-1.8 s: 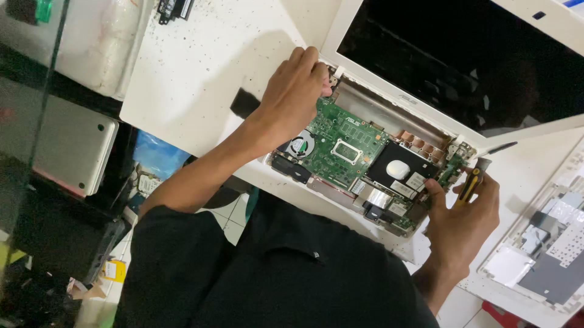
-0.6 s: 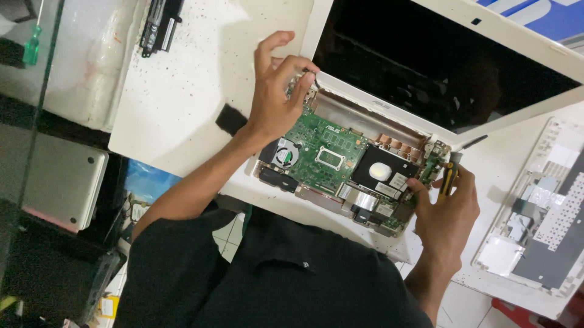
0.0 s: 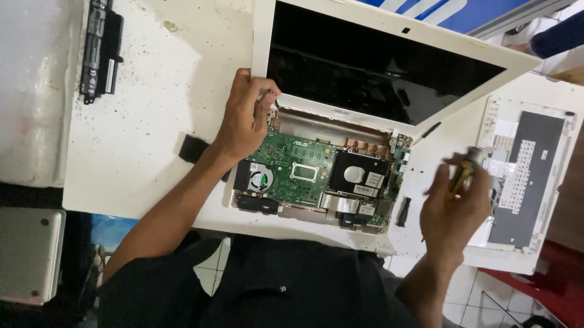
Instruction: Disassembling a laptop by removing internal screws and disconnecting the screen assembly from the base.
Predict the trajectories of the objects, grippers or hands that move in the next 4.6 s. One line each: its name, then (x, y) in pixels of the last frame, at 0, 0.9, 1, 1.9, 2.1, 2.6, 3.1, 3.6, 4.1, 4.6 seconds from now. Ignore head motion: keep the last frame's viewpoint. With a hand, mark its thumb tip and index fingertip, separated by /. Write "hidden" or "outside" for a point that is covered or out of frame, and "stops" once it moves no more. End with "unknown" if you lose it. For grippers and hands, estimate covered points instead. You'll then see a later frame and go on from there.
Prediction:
yellow and black screwdriver: (463, 175) (316, 147) (311, 138) (286, 118) (286, 118) (287, 117) (288, 121) (289, 119) (279, 124) (276, 100)
left hand: (270, 92)/(277, 93) (241, 105)/(267, 97) (242, 103)/(263, 98) (247, 100)/(260, 100) (247, 100)/(260, 99) (250, 98)/(261, 101) (253, 100)/(264, 99) (252, 99)/(267, 98) (267, 103)/(268, 98) (257, 107)/(268, 101)
right hand: (446, 165)/(459, 160) (309, 145)/(313, 135) (303, 137)/(308, 129) (278, 115)/(286, 128) (275, 115)/(284, 126) (272, 117)/(288, 138) (276, 121)/(277, 115) (277, 118)/(280, 114) (265, 134)/(267, 118) (257, 103)/(281, 115)

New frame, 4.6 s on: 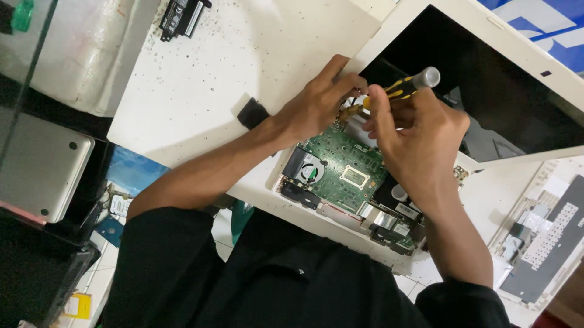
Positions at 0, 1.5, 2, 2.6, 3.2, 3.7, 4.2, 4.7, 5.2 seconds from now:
yellow and black screwdriver: (391, 94) (389, 107) (388, 111) (360, 124) (382, 121) (374, 131) (375, 131) (379, 126) (386, 124)
left hand: (343, 94)/(364, 91) (350, 103)/(360, 93) (345, 94)/(362, 92) (343, 98)/(364, 97) (350, 95)/(364, 97) (348, 101)/(368, 98) (361, 104)/(373, 96) (361, 96)/(370, 97) (366, 98)/(376, 93)
right hand: (371, 91)/(387, 111) (370, 102)/(381, 118) (368, 106)/(378, 109) (357, 121)/(402, 134) (353, 136)/(349, 115) (368, 130)/(389, 146) (383, 144)/(366, 122) (367, 130)/(380, 147) (367, 126)/(389, 124)

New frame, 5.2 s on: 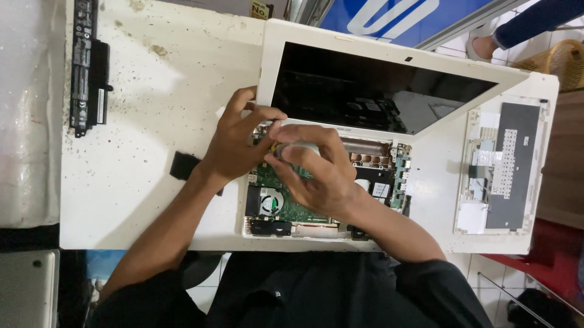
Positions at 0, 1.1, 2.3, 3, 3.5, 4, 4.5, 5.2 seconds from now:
yellow and black screwdriver: (287, 150) (290, 147) (300, 140) hidden hidden hidden (283, 157) (265, 160)
left hand: (277, 124)/(283, 116) (266, 125)/(266, 122) (259, 121)/(261, 123) (262, 135)/(262, 128) (267, 140)/(262, 138) (276, 147)/(261, 142) (276, 162)/(272, 143) (271, 167)/(266, 151)
right hand: (274, 156)/(284, 152) (280, 154)/(292, 156) (279, 146)/(298, 137) (320, 148)/(278, 151) (272, 162)/(264, 162) (281, 161)/(270, 158) (289, 168)/(293, 160) (271, 171)/(266, 145)

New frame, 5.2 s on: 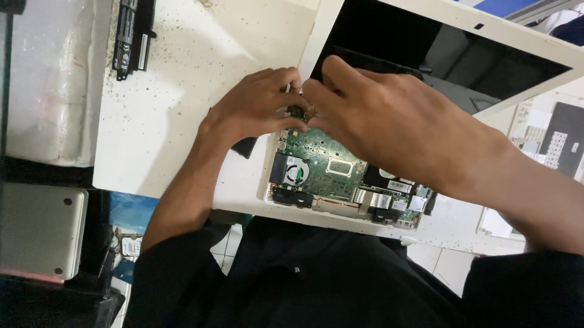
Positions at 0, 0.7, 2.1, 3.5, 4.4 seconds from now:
yellow and black screwdriver: (311, 111) (324, 107) (332, 103) (336, 105) (330, 106)
left hand: (305, 131)/(302, 113) (304, 118)/(298, 113) (305, 110)/(305, 108) (311, 123)/(303, 107) (308, 118)/(311, 108)
right hand: (315, 123)/(315, 95) (352, 110)/(309, 110) (307, 109)/(335, 101) (333, 119)/(358, 95) (310, 123)/(344, 100)

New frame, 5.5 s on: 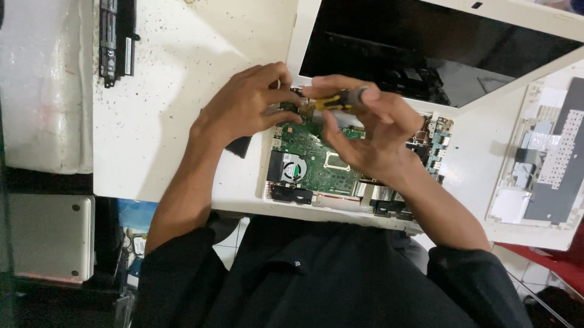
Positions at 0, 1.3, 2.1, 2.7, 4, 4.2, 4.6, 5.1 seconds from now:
yellow and black screwdriver: (335, 101) (540, 181) (571, 209) (574, 209) (504, 168) (447, 143) (352, 108) (339, 101)
left hand: (299, 124)/(301, 102) (497, 165)/(511, 157) (477, 150)/(476, 153) (476, 156)/(470, 146) (339, 114)/(322, 100) (311, 130)/(305, 100) (290, 96)/(288, 97) (289, 95)/(285, 96)
right hand: (323, 112)/(370, 106) (573, 187)/outside (578, 212)/outside (578, 213)/outside (528, 170)/outside (440, 126)/(538, 172) (339, 98)/(402, 108) (326, 97)/(381, 94)

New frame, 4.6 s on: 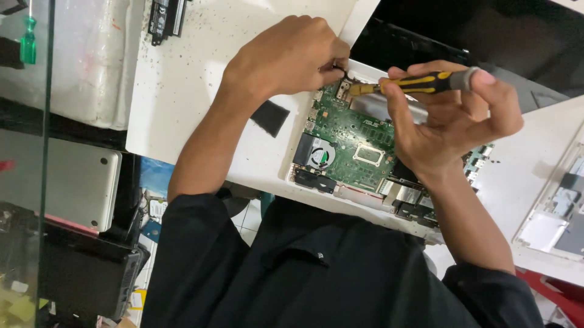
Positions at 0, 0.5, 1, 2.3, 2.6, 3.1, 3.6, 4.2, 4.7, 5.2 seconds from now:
yellow and black screwdriver: (408, 85) (394, 76) (383, 84) hidden hidden hidden hidden hidden hidden hidden
left hand: (332, 73)/(329, 74) (331, 72)/(326, 73) (334, 77)/(320, 81) (321, 76)/(303, 81) (322, 88)/(313, 83) outside outside/(353, 35) (357, 5)/(355, 39) stops
right hand: (392, 75)/(473, 87) (377, 73)/(449, 69) (358, 79)/(387, 74) (397, 90)/(344, 82) (410, 91)/(399, 110) (405, 92)/(364, 93) (414, 99)/(379, 115) (409, 85)/(396, 95) (405, 92)/(381, 108) (351, 118)/(349, 21)

